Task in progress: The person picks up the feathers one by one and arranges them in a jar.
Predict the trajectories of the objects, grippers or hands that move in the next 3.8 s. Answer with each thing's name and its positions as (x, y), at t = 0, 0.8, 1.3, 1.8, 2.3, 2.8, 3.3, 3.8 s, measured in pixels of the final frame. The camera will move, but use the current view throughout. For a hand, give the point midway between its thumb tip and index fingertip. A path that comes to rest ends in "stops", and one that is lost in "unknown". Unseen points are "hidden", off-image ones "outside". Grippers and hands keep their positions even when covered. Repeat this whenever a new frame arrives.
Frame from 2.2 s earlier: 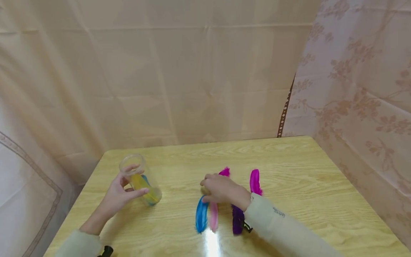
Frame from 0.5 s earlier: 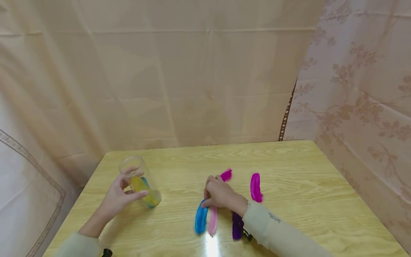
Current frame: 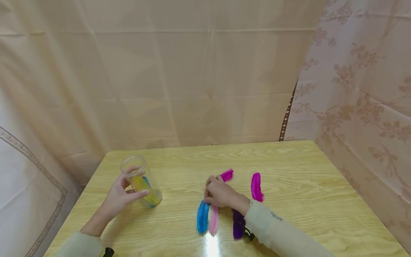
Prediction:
blue feather: (202, 217) (198, 211) (196, 205) (195, 204) (192, 201) (190, 198) (182, 194) (176, 190)
right hand: (207, 201) (201, 195) (200, 191) (200, 187) (197, 183) (193, 180) (185, 177) (179, 177)

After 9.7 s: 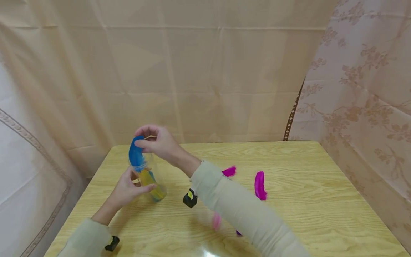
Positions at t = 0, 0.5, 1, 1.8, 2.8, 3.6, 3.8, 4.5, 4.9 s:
blue feather: (136, 154) (138, 158) (138, 160) (139, 161) (140, 161) (154, 184) stops
right hand: (136, 140) (134, 144) (133, 146) (133, 148) (133, 149) (132, 148) (132, 148) (143, 150) (169, 168)

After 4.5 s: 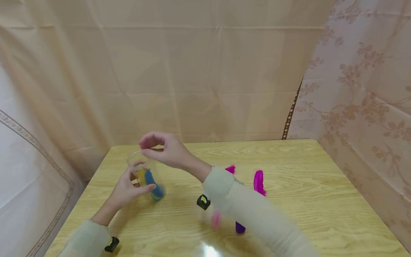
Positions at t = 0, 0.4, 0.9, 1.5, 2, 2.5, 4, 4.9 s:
right hand: (142, 150) (169, 168) (198, 195) (216, 211) (217, 216) (218, 217) (226, 218) (227, 219)

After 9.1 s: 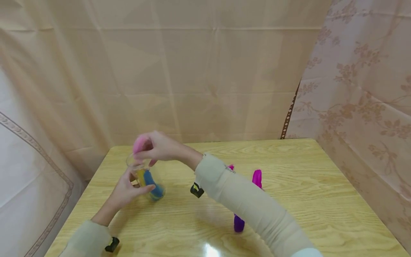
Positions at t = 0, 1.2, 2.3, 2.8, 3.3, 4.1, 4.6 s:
light pink feather: (140, 146) (137, 154) (136, 159) (135, 158) (136, 162) (133, 162) (149, 198)
left hand: (150, 174) (151, 178) (151, 180) (150, 181) stops
right hand: (136, 157) (139, 167) (138, 172) (137, 170) (137, 174) (135, 169) (132, 172)

